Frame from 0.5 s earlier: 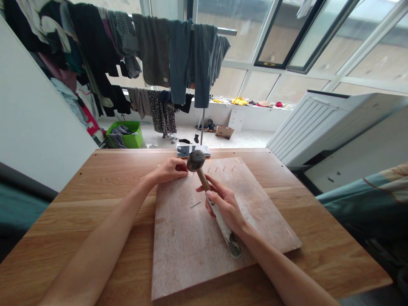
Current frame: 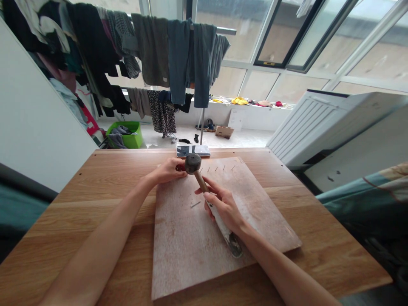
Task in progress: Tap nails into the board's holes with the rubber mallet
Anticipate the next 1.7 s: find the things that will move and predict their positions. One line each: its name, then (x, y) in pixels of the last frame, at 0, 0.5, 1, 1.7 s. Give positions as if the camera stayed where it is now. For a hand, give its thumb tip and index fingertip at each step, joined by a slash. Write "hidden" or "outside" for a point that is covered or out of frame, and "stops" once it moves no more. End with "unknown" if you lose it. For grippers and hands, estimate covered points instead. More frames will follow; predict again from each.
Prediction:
small metal nail: (196, 205) (196, 205) (182, 177) (181, 172)
left hand: (188, 175)/(188, 174) (188, 194)/(186, 194) (178, 181)/(179, 183) (180, 176)/(181, 175)
right hand: (205, 192)/(199, 176) (212, 187)/(208, 170) (212, 187)/(209, 171) (209, 189)/(204, 172)

